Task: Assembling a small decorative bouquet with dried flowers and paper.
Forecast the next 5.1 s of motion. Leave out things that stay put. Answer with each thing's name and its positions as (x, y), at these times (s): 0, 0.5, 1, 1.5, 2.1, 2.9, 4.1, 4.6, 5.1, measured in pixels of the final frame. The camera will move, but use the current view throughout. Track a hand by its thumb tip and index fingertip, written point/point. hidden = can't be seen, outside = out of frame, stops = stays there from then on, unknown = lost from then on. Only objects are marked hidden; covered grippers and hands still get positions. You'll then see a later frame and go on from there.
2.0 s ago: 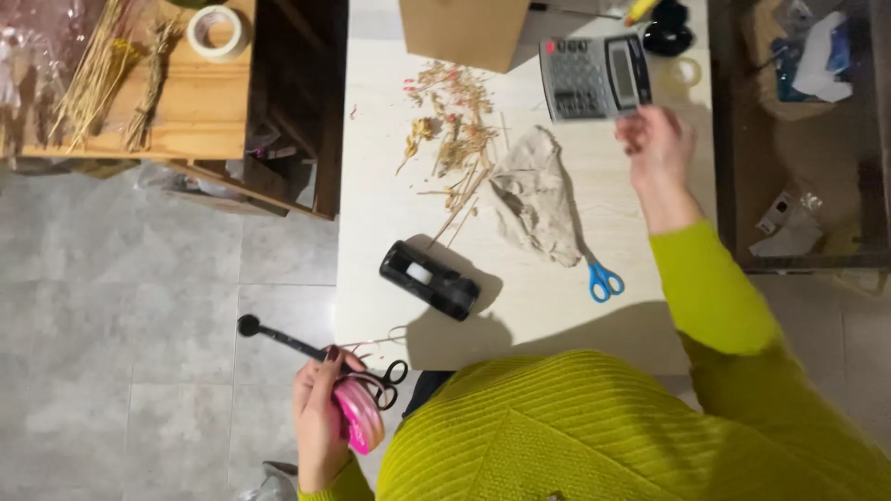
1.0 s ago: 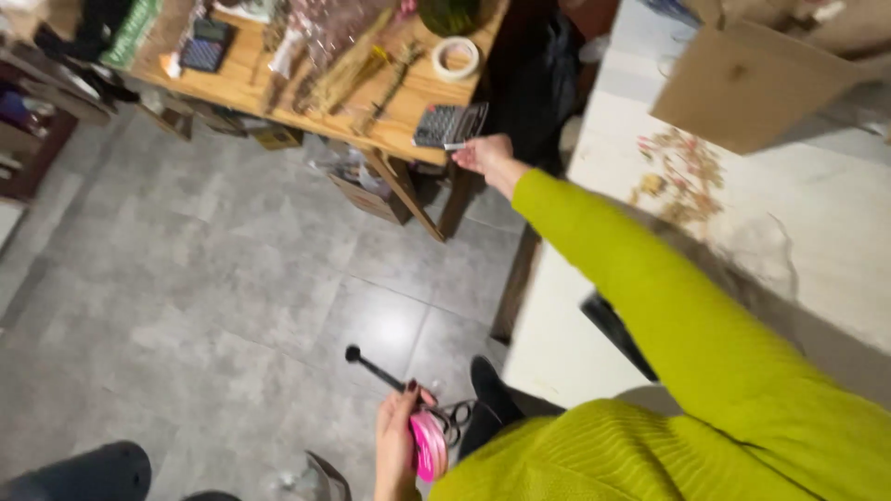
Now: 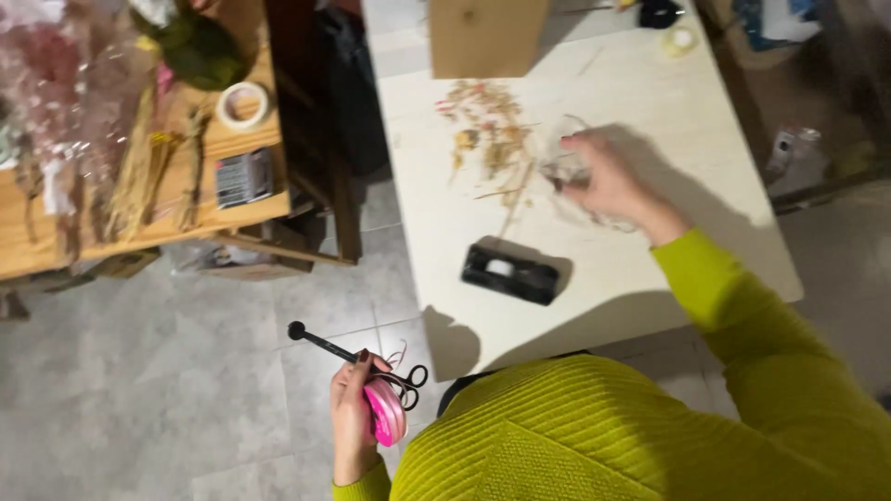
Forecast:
beige cloth: (571, 174) (660, 109) (610, 44) (756, 79) (595, 72) (584, 119) (358, 193) stops
blue-handled scissors: (678, 219) (678, 219) (678, 219) (678, 219) (678, 219) (678, 219) (663, 246) (449, 230) (449, 230)
black wick trimmer: (355, 358) (411, 315) (422, 309) (425, 311) (422, 310) (422, 312) (407, 314) (401, 316) (474, 312)
pink ribbon spool: (384, 412) (447, 369) (463, 355) (464, 358) (461, 358) (460, 361) (439, 369) (427, 375) (517, 376)
left hand: (362, 356)/(382, 371) (422, 315)/(439, 326) (433, 304)/(452, 313) (436, 307)/(454, 316) (432, 305)/(450, 317) (433, 308)/(448, 322) (418, 313)/(425, 333) (412, 316)/(427, 331) (497, 317)/(514, 337)
right hand: (556, 190)/(551, 150) (634, 123)/(636, 102) (602, 95)/(579, 66) (743, 97)/(750, 76) (582, 115)/(578, 85) (571, 135)/(570, 120) (645, 275)/(666, 246) (577, 274)/(584, 249) (663, 279)/(659, 267)

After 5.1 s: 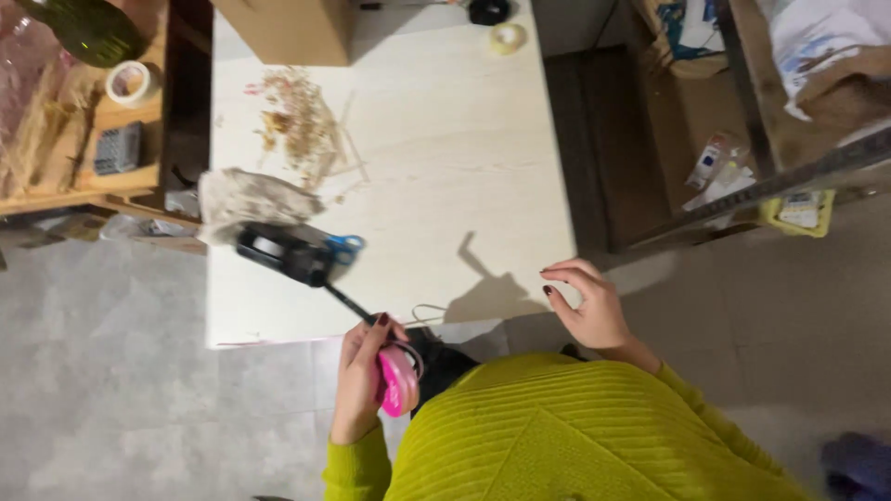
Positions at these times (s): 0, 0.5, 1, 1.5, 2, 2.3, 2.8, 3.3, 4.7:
small clear tape roll: (507, 38) (507, 38) (481, 32) (415, 14) (473, 40) stops
black wick trimmer: (365, 316) (456, 266) (469, 245) (455, 274) (438, 264) (432, 233) (442, 235) (448, 221) (448, 221)
pink ribbon spool: (398, 380) (507, 308) (536, 253) (523, 261) (514, 273) (510, 295) (501, 302) (472, 312) (432, 309)
left hand: (384, 321)/(399, 341) (484, 250)/(505, 271) (491, 212)/(515, 222) (472, 238)/(493, 237) (469, 243)/(480, 233) (469, 269)/(488, 272) (453, 285)/(485, 281) (431, 293)/(450, 283) (565, 228)/(565, 220)
right hand: (547, 289)/(544, 277) (587, 224)/(579, 216) (474, 91)/(458, 64) (408, 42)/(410, 42) (499, 240)/(503, 247) (475, 216)/(473, 222) (489, 226)/(473, 216) (566, 140)/(570, 159) (577, 197)/(572, 202)

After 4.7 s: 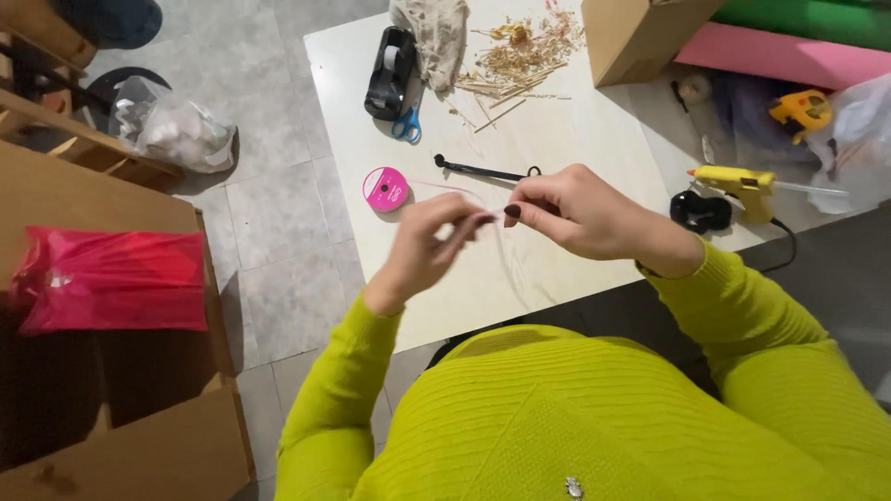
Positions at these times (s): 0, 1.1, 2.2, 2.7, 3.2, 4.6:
kraft paper cone bouquet with pink flower: hidden outside outside (707, 29) (516, 202) (500, 216)
left hand: (483, 219)/(489, 215) (518, 232)/(523, 232) (515, 236)/(518, 238) (476, 214)/(479, 215) (454, 182)/(460, 191) (462, 226)/(463, 231)
right hand: (516, 213)/(515, 218) (630, 109)/(685, 74) outside outside (494, 210)/(509, 180) (501, 232)/(516, 224)

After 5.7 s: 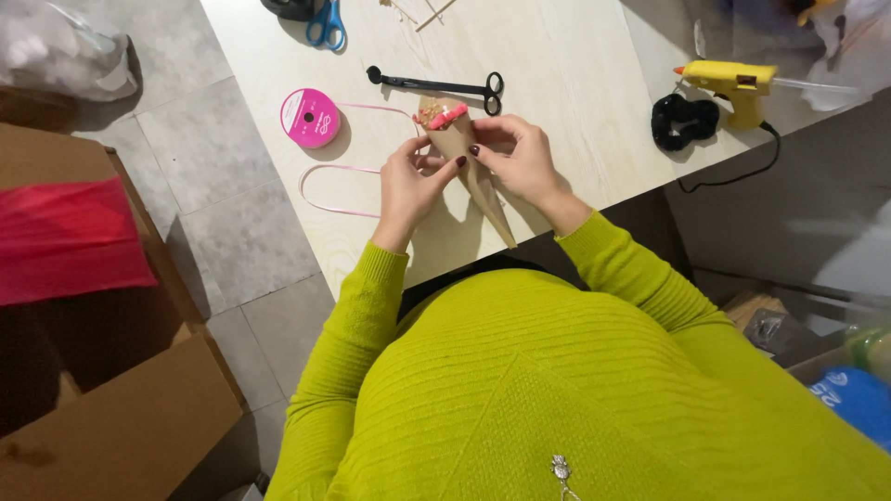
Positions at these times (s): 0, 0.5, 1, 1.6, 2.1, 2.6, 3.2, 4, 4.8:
left hand: (458, 163)/(433, 139) (460, 166)/(436, 148) (458, 162)/(434, 147) (432, 199)/(449, 172) (412, 154)/(415, 156) (400, 76)/(399, 82) (394, 87)/(384, 93) (398, 103)/(388, 108) (427, 179)/(417, 184)
right hand: (475, 149)/(475, 126) (490, 155)/(493, 140) (503, 217)/(492, 197) (482, 184)/(460, 149) (513, 129)/(511, 130) (474, 55)/(475, 60) (462, 68)/(474, 69) (469, 82)/(483, 83) (506, 151)/(519, 150)

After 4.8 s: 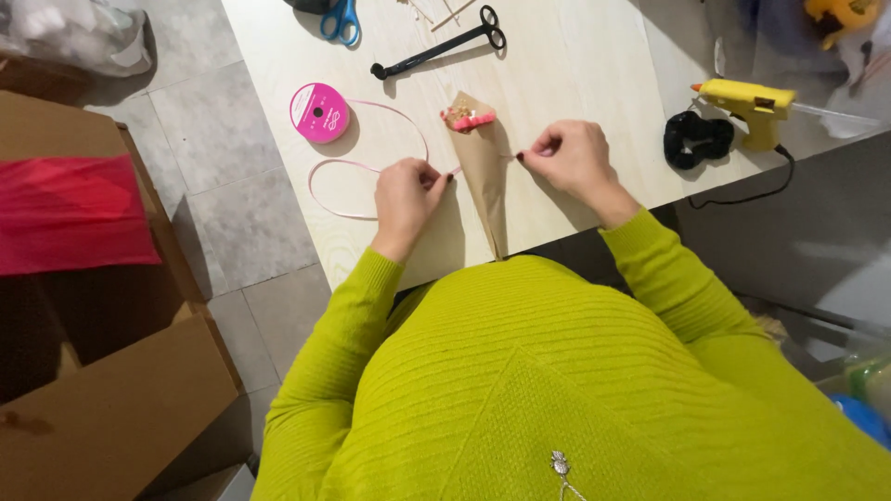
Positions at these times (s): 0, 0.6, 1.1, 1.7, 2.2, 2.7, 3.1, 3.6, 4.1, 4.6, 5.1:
kraft paper cone bouquet with pink flower: (479, 160) (479, 160) (491, 155) (491, 150) (491, 150) (492, 152) (483, 148) (495, 148) stops
left hand: (444, 176)/(434, 180) (436, 168)/(424, 171) (504, 188)/(469, 189) (463, 167)/(441, 168) (439, 171)/(432, 172) (501, 198)/(470, 198) (493, 189)/(472, 191) (462, 182)/(446, 178) (407, 179)/(409, 170) (413, 153)/(412, 151) (405, 174)/(410, 169)
right hand: (524, 152)/(537, 152) (535, 149)/(546, 147) (515, 158)/(524, 160) (561, 163)/(567, 165) (564, 155)/(570, 154) (530, 144)/(538, 131) (519, 157)/(520, 145) (549, 187)/(550, 181) (568, 186)/(570, 167) (568, 171)/(572, 165) (585, 153)/(585, 152)

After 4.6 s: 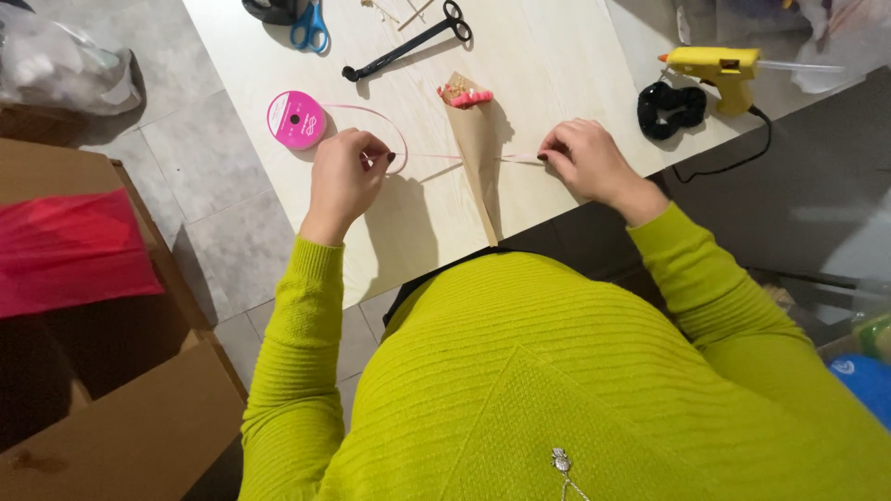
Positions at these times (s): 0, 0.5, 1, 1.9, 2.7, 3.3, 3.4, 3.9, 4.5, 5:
black wick trimmer: (408, 46) (408, 46) (408, 46) (408, 46) (486, 5) (452, 131) (467, 128) (498, 81) (507, 218) (502, 221)
left hand: (386, 156)/(384, 154) (381, 177)/(385, 171) (402, 170)/(400, 164) (393, 197)/(395, 182) (382, 207)/(403, 184) (460, 197)/(493, 141) (466, 198)/(502, 141) (433, 194)/(454, 174) (428, 198)/(462, 161) (427, 200)/(463, 160)
right hand: (545, 158)/(548, 152) (558, 138)/(559, 138) (553, 130)/(550, 126) (512, 69)/(504, 45) (509, 44)/(513, 20) (477, 181)/(476, 170) (476, 170)/(483, 168) (518, 138)/(527, 127) (548, 244)/(545, 237) (542, 247)/(548, 249)

